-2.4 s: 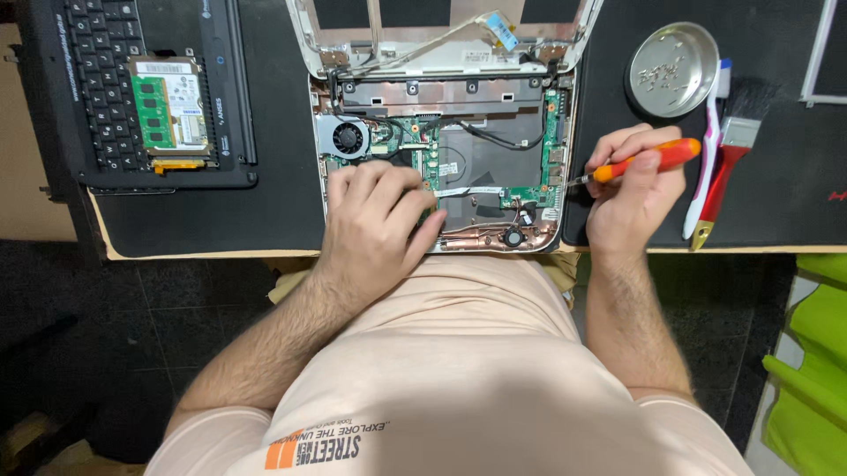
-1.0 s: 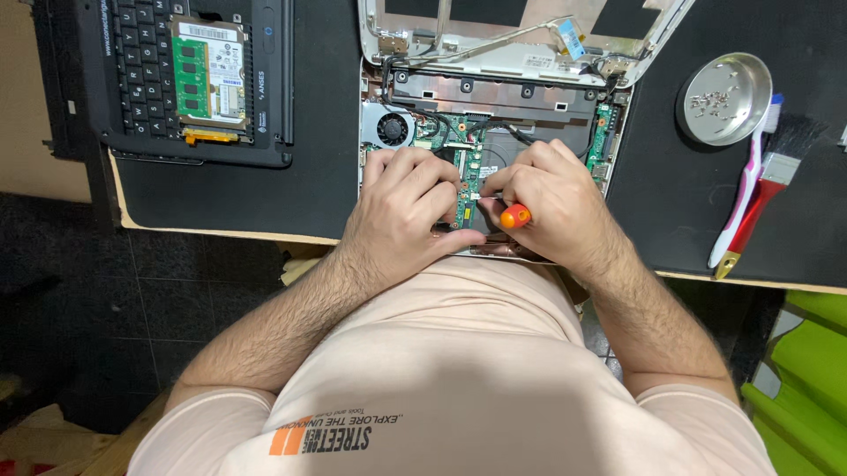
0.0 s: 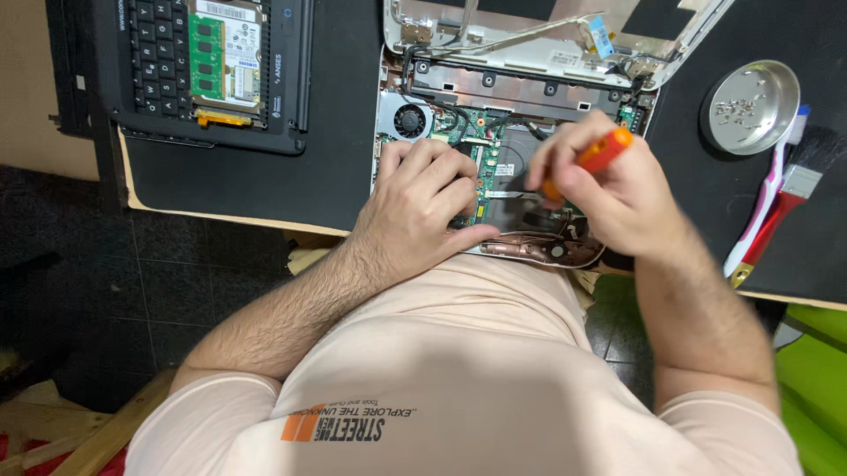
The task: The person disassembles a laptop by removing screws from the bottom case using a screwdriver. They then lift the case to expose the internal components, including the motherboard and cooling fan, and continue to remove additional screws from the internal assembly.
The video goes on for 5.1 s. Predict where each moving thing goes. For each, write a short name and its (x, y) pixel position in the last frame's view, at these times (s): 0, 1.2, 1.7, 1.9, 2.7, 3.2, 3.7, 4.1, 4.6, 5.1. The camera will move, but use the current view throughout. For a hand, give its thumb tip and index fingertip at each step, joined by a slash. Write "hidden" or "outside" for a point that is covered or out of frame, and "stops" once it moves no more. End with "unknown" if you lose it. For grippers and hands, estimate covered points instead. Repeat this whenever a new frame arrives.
orange and red screwdriver: (585, 164) (529, 135) (528, 128) (529, 128) (523, 140) (528, 169) (503, 185) (516, 183) (678, 207) (630, 212)
left hand: (506, 228)/(460, 213) (496, 227)/(461, 211) (494, 228)/(461, 212) (496, 227)/(462, 211) (498, 215)/(459, 214) (495, 215)/(456, 215) (487, 217)/(455, 218) (479, 214)/(454, 217) (515, 222)/(512, 199) (549, 206)/(538, 198)
right hand: (555, 171)/(558, 180) (504, 167)/(525, 110) (499, 163)/(528, 113) (499, 162)/(529, 111) (493, 183)/(513, 126) (519, 194)/(521, 162) (501, 196)/(507, 181) (505, 207)/(510, 180) (692, 198)/(692, 183) (590, 202)/(654, 193)

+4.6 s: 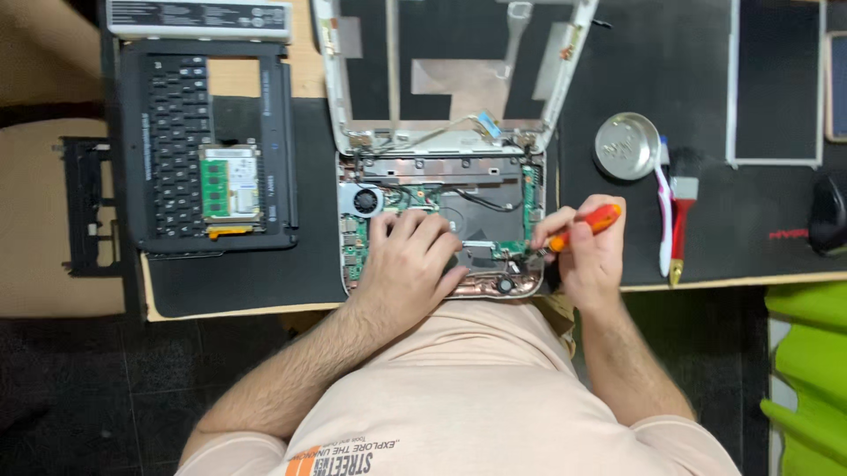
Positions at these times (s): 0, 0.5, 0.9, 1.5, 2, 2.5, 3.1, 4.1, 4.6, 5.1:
orange and red screwdriver: (580, 229) (551, 241) (548, 242) (557, 253) (563, 252) (656, 198) (688, 192) (640, 215) (592, 239) (668, 113)
short white ribbon cable: (475, 245) (475, 245) (475, 245) (475, 245) (475, 245) (475, 245) (475, 245) (475, 245) (475, 245) (632, 121)
round metal dish of screws: (627, 145) (627, 145) (627, 145) (627, 145) (627, 145) (621, 146) (613, 159) stops
left hand: (464, 266)/(456, 249) (488, 250)/(478, 245) (488, 245)/(480, 246) (510, 258)/(505, 255) (513, 261)/(516, 259) (504, 260)/(510, 235) (503, 261)/(504, 244) (466, 246)/(467, 243) (404, 255)/(401, 257) (403, 249)/(398, 256)
right hand: (585, 220)/(584, 210) (520, 241)/(562, 223) (521, 239)/(559, 224) (506, 261)/(539, 251) (515, 259)/(549, 261) (620, 179)/(643, 200) (641, 171)/(673, 189) (610, 212)/(626, 209) (618, 224)/(577, 241) (658, 126)/(675, 119)

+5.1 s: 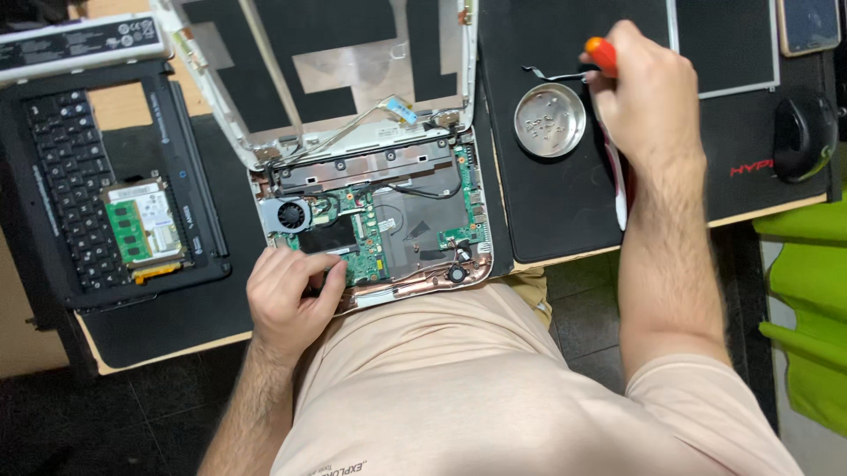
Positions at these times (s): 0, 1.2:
orange and red screwdriver: (602, 57) (573, 196)
short white ribbon cable: (557, 77) (531, 173)
right hand: (595, 72)/(610, 62) (538, 186)/(562, 205)

